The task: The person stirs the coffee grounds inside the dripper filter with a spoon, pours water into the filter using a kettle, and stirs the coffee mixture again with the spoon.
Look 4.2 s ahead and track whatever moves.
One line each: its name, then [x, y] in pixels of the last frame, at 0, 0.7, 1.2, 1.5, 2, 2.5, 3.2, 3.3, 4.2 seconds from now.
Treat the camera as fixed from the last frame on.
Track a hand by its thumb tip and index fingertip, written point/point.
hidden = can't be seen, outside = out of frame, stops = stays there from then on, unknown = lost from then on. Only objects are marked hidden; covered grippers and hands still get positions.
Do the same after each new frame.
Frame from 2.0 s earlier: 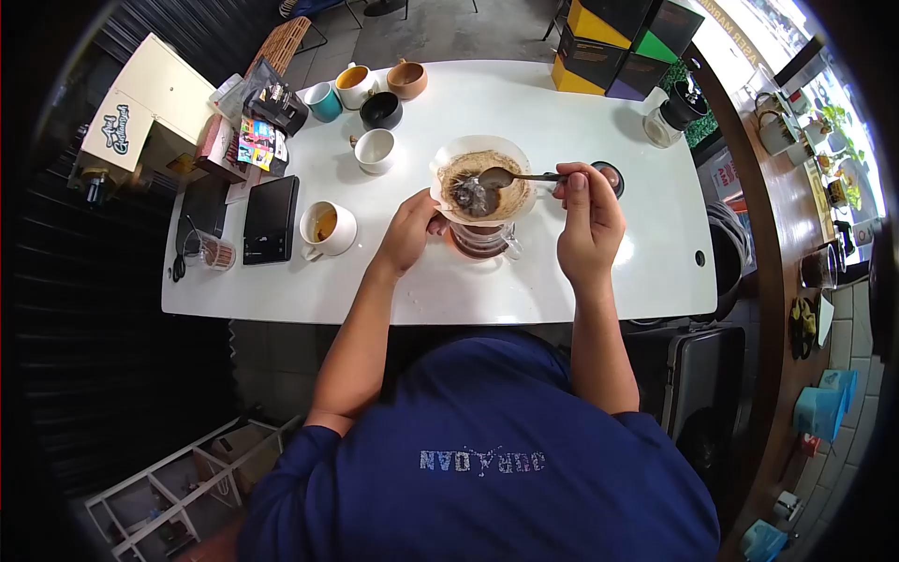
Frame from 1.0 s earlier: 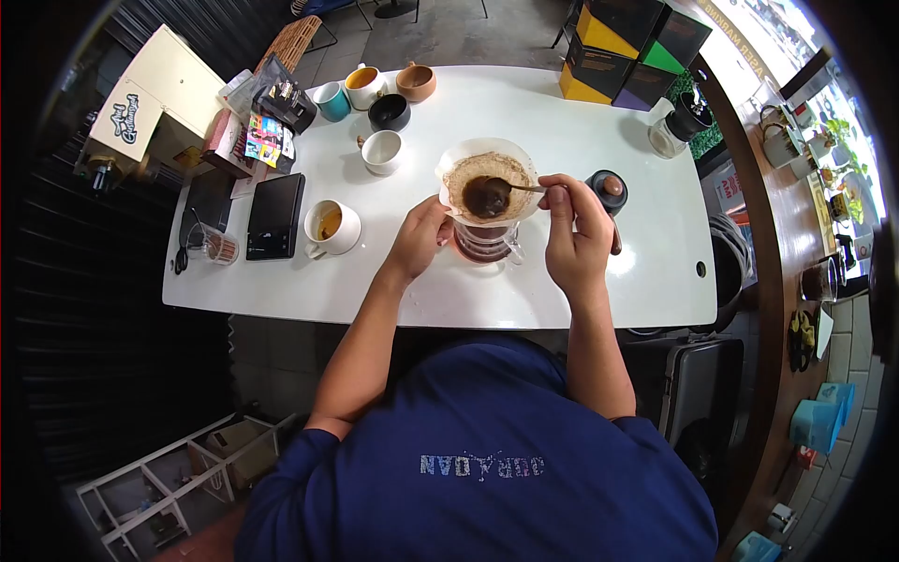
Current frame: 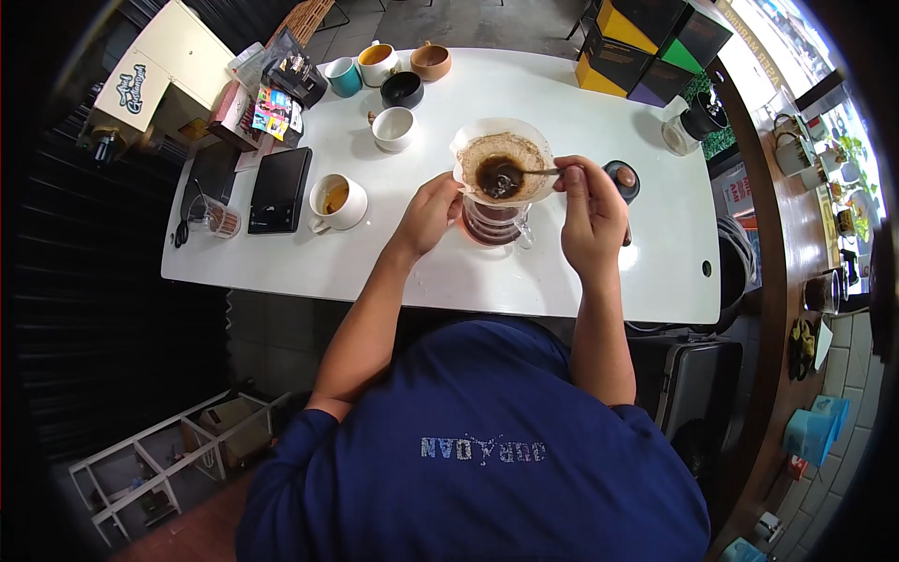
metal spoon: [534, 173] [548, 159] [538, 169] [538, 170] [538, 152] [541, 152] [526, 176] [523, 182] [552, 176]
right hand: [570, 170]/[560, 163] [574, 179]/[569, 170] [567, 182]/[560, 175] [565, 182]/[559, 175] [565, 180]/[559, 170] [574, 175]/[565, 165] [561, 192]/[554, 185] [557, 202]/[551, 193] [583, 199]/[582, 191]

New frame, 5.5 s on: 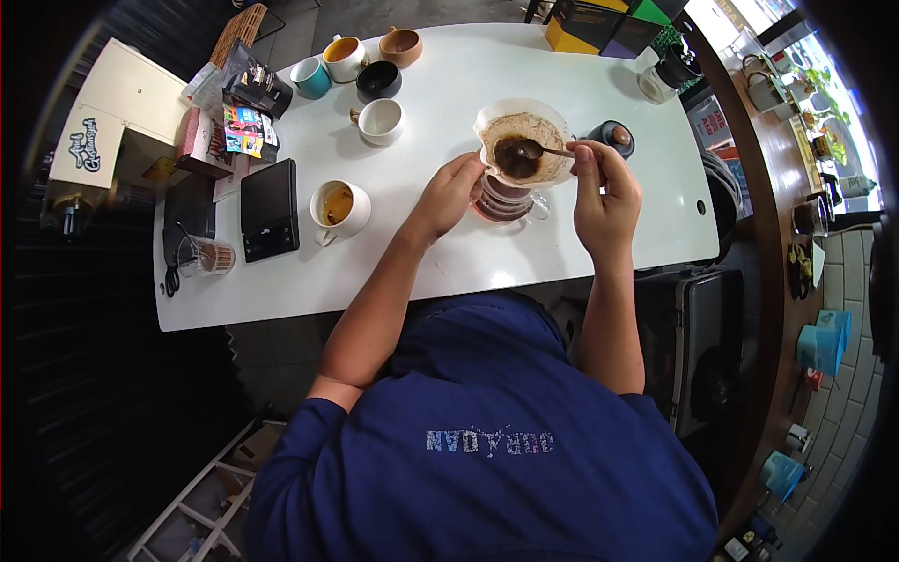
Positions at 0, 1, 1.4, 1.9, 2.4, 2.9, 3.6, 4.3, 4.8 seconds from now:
metal spoon: [552, 150] [548, 164] [551, 159] [564, 149] [555, 143] [558, 146] [563, 151] [567, 143] [571, 141]
right hand: [580, 149]/[575, 147] [576, 160]/[571, 155] [580, 159]/[575, 154] [595, 155]/[587, 148] [583, 159]/[577, 150] [584, 162]/[580, 155] [594, 167]/[592, 161] [602, 161]/[600, 158] [604, 152]/[604, 149]

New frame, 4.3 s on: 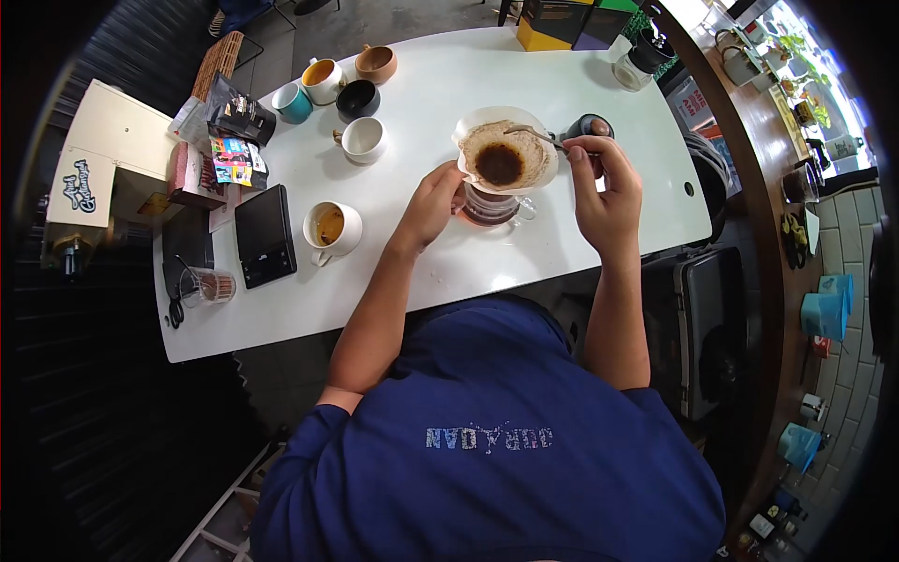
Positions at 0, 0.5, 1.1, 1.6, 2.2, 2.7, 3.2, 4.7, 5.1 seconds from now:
metal spoon: [541, 136] [544, 133] [529, 124] [536, 133] [517, 158] [527, 162] [528, 165] [533, 170] [536, 169]
right hand: [577, 150]/[575, 147] [577, 141]/[577, 138] [564, 135]/[561, 133] [566, 136]/[565, 131] [549, 156]/[543, 150] [558, 161]/[553, 157] [559, 171]/[553, 165] [569, 168]/[564, 166] [573, 171]/[567, 166]

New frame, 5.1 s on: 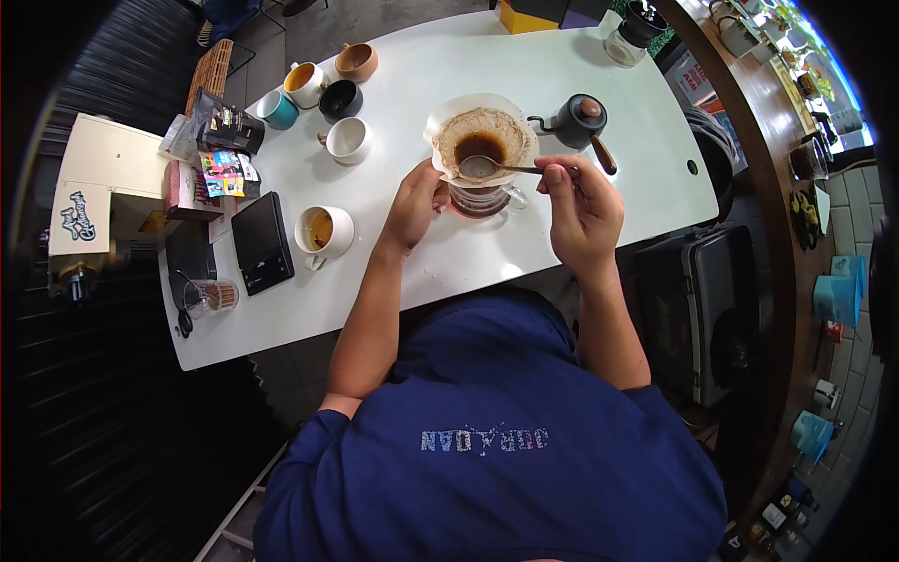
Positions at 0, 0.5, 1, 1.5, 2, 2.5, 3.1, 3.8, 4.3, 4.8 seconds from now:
metal spoon: [510, 169] [509, 168] [513, 160] [501, 155] [508, 159] [515, 149] [497, 149] [506, 164] [497, 159] [494, 152]
right hand: [550, 167]/[544, 163] [551, 166]/[544, 159] [560, 157]/[549, 151] [543, 150]/[532, 144] [550, 151]/[540, 143] [556, 146]/[548, 142] [523, 157]/[520, 150] [534, 161]/[533, 156] [528, 152]/[524, 150] [525, 151]/[521, 145]

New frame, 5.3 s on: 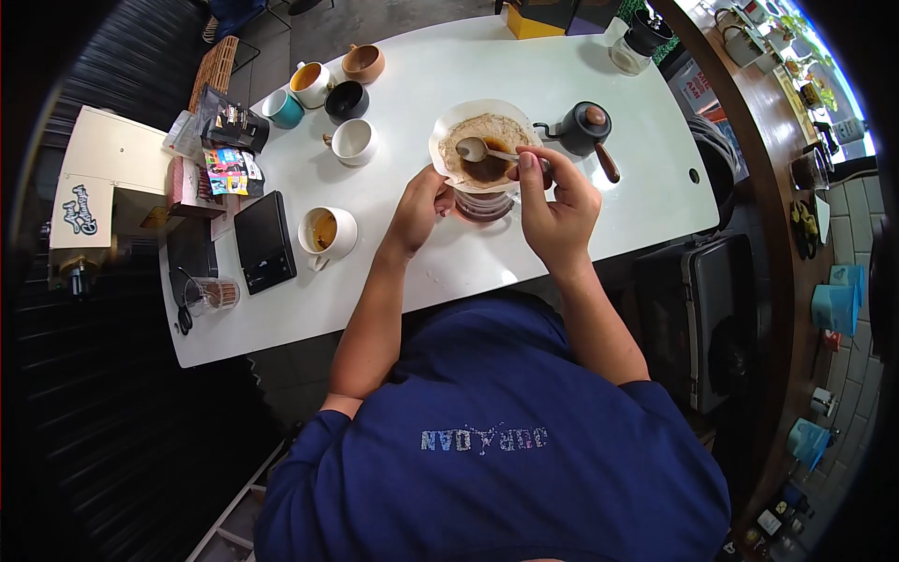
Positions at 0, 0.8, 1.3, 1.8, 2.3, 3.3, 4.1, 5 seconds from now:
metal spoon: [499, 155] [498, 159] [497, 167] [498, 169] [532, 136] [532, 127] [540, 135] [513, 127]
right hand: [526, 158]/[524, 151] [530, 163]/[527, 157] [532, 172]/[527, 165] [544, 167]/[535, 162] [569, 139]/[564, 133] [556, 136]/[559, 127] [576, 132]/[573, 125] [544, 125]/[548, 121]

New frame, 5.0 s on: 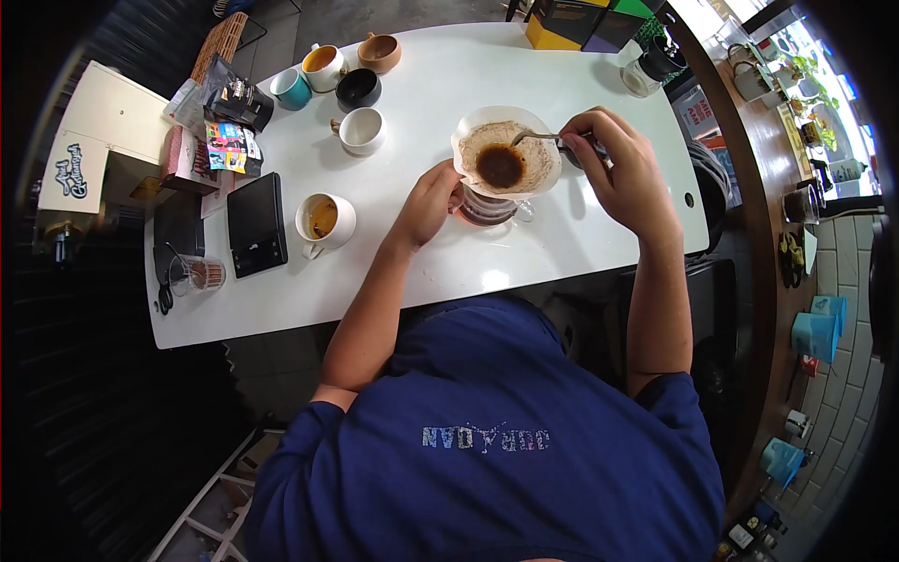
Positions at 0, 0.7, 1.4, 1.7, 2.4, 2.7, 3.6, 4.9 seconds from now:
metal spoon: [541, 136] [542, 137] [552, 127] [524, 130] [550, 146] [557, 143] [565, 152] [558, 157]
right hand: [571, 138]/[575, 135] [573, 138]/[577, 135] [580, 131]/[585, 127] [554, 138]/[556, 131] [574, 137]/[579, 135] [578, 133]/[582, 133] [582, 141]/[588, 140] [592, 138]/[591, 141]

